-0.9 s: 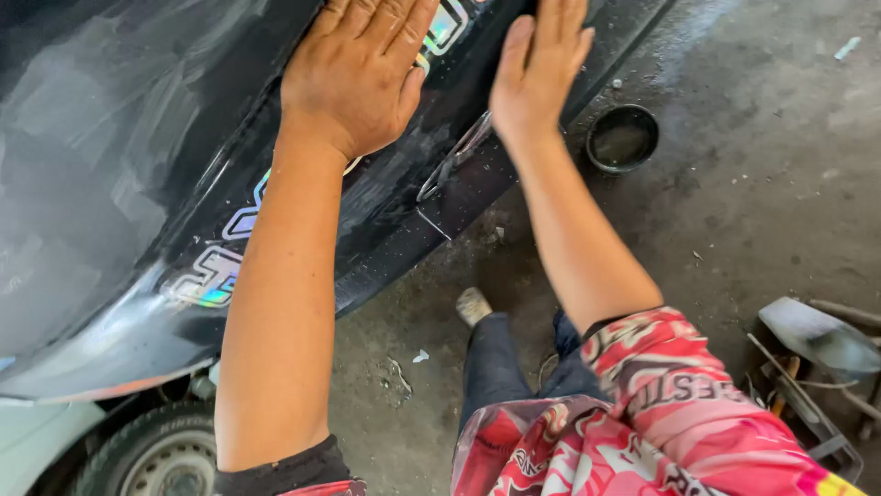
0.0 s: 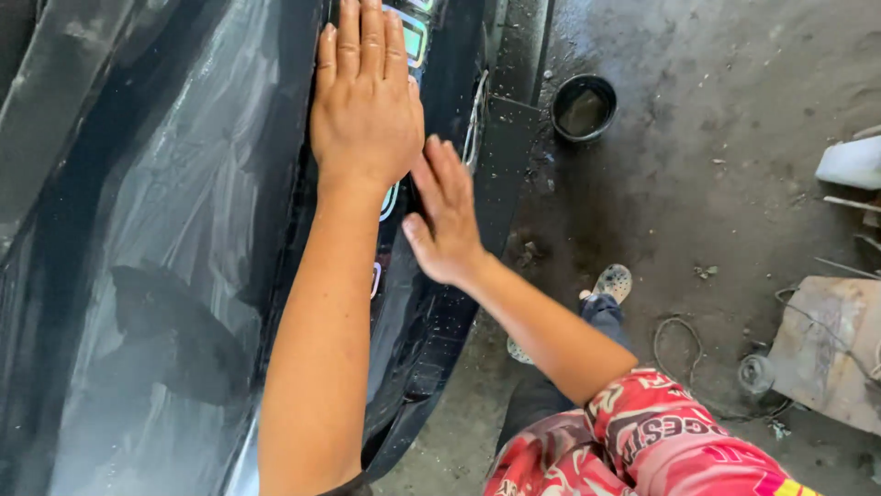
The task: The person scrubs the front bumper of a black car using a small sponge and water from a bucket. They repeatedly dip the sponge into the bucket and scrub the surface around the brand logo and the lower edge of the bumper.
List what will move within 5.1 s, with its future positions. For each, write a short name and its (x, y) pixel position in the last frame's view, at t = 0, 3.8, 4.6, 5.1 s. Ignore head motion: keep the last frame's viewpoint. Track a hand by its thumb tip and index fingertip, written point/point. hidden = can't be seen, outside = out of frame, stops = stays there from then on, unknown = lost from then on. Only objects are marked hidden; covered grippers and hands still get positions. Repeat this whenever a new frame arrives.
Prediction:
left hand: (414, 80)/(387, 9) (415, 80)/(401, 83) (411, 86)/(400, 60) (412, 76)/(394, 17)
right hand: (416, 172)/(432, 111) (452, 82)/(453, 56) (432, 104)/(448, 61) (429, 114)/(448, 52)

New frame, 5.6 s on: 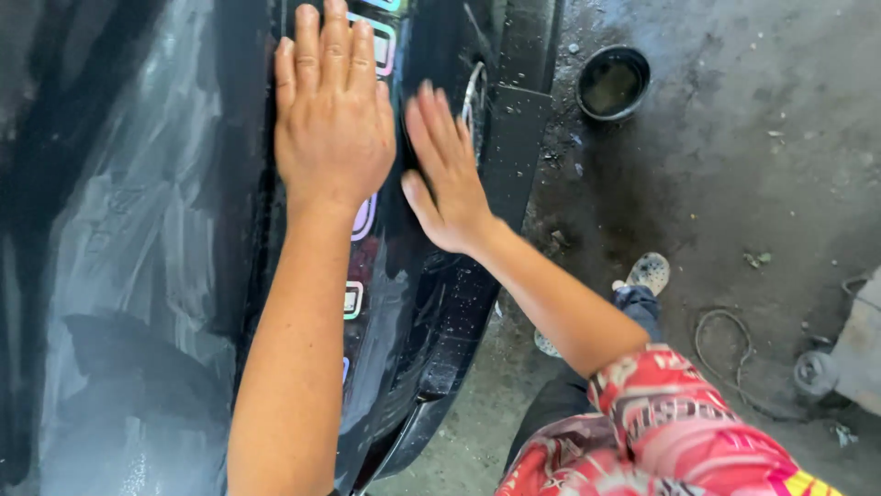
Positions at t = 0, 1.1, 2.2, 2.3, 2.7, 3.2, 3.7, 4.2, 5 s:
left hand: (382, 82)/(359, 17) (404, 94)/(365, 35) (402, 97)/(372, 40) (401, 94)/(373, 38) (399, 89)/(370, 34) (399, 92)/(369, 34) (421, 110)/(389, 68) (570, 93)/(555, 97) (614, 72)/(603, 82)
right hand: (410, 156)/(420, 92) (415, 116)/(429, 51) (438, 39)/outside outside outside outside (509, 176)/(484, 130) (551, 138)/(512, 100) (584, 135)/(547, 75)

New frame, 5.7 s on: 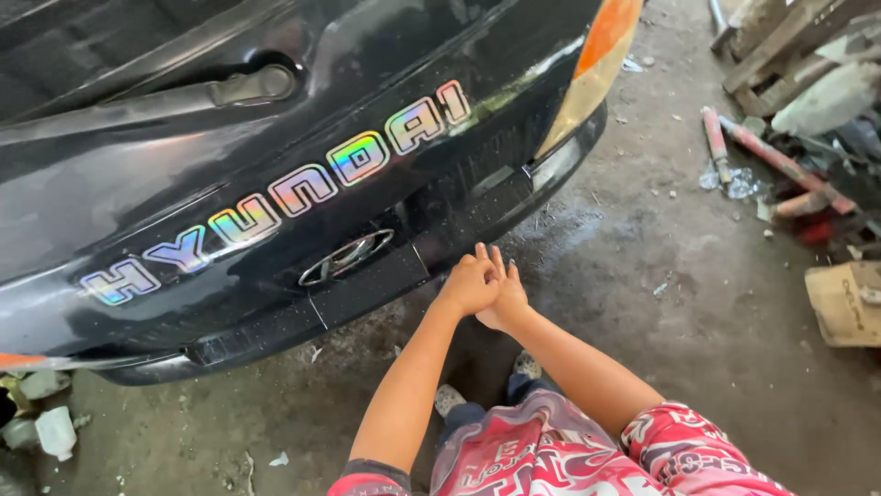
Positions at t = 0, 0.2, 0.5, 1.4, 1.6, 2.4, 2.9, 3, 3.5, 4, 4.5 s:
small dark gray-green sponge pad: hidden hidden hidden hidden hidden hidden hidden (315, 229) (386, 199) hidden hidden
left hand: (495, 281)/(491, 279) (491, 280)/(488, 276) (481, 276)/(478, 276) (457, 301)/(457, 298) (411, 321)/(414, 319) (296, 228)/(293, 207) (322, 201)/(339, 176) stops
right hand: (474, 298)/(470, 260) (473, 297)/(467, 259) (463, 296)/(458, 259) (438, 324)/(433, 282) (393, 336)/(393, 298) (375, 200)/(402, 180) (329, 218)/(362, 205) (311, 229)/(345, 215) (355, 209)/(390, 195) (378, 196)/(410, 184) (344, 215)/(373, 205)

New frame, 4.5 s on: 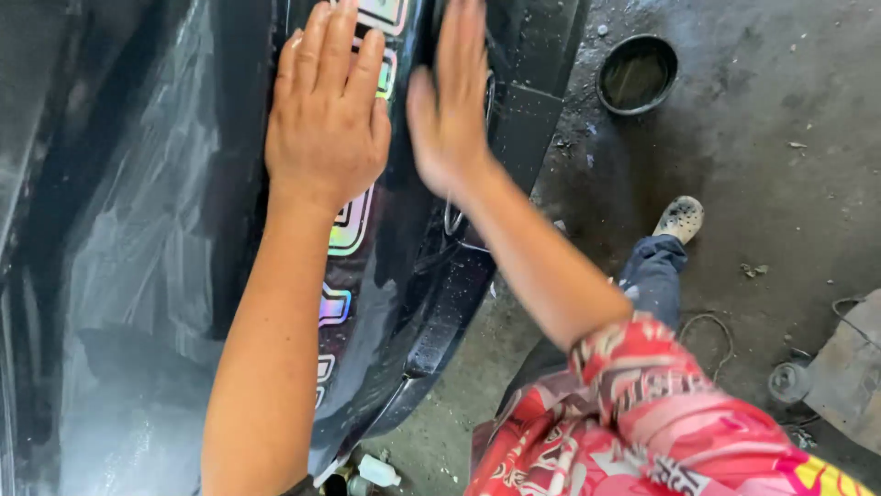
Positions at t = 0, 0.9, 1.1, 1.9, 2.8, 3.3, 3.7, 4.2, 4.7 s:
small dark gray-green sponge pad: hidden (457, 122) (483, 33) (467, 38) hidden hidden hidden hidden hidden
right hand: (420, 100)/(441, 42) (441, 148)/(474, 92) (458, 88)/(487, 40) (439, 75)/(470, 1) (440, 77)/(429, 0) (428, 49)/outside outside outside outside

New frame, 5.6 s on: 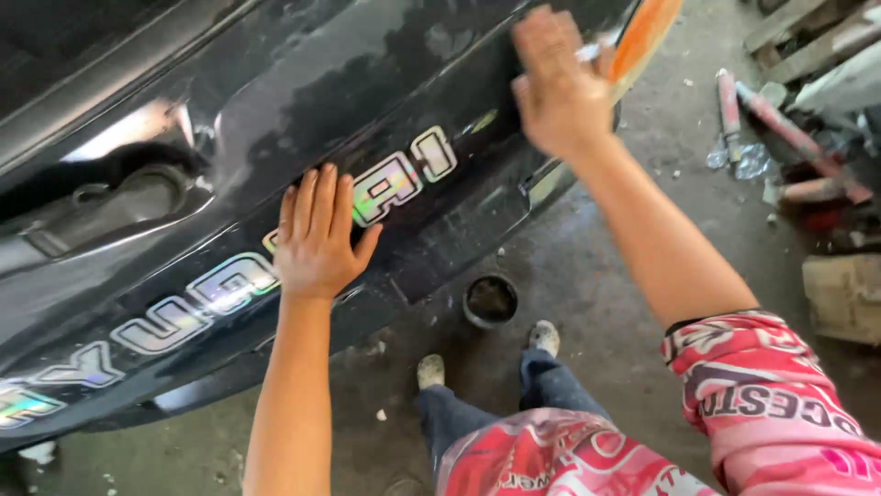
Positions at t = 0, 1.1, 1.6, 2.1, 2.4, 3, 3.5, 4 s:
small dark gray-green sponge pad: (530, 44) (503, 217) (514, 327) (525, 325) (532, 321) (482, 366) (514, 365) (476, 287)
left hand: (375, 218)/(345, 173) (377, 226)/(347, 188) (516, 344)/(507, 336) (516, 333)/(507, 334) (529, 333)/(526, 337) (493, 366)/(492, 369) (522, 357)/(521, 365) (491, 304)/(496, 302)
right hand: (505, 98)/(503, 42) (511, 230)/(507, 195) (533, 329)/(535, 333) (539, 320)/(541, 315) (539, 302)/(548, 299) (483, 309)/(488, 311) (487, 295)/(495, 305) (476, 301)/(481, 312)

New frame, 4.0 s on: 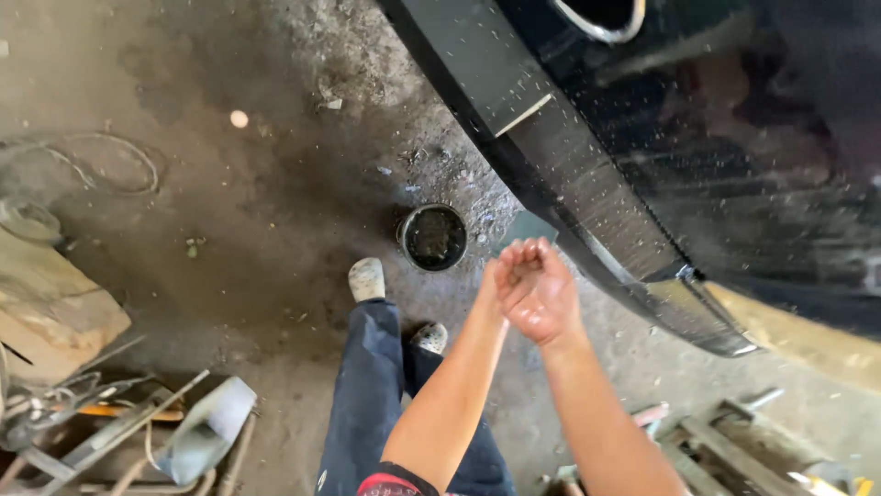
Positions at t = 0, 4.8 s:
left hand: (504, 256)/(511, 262) outside

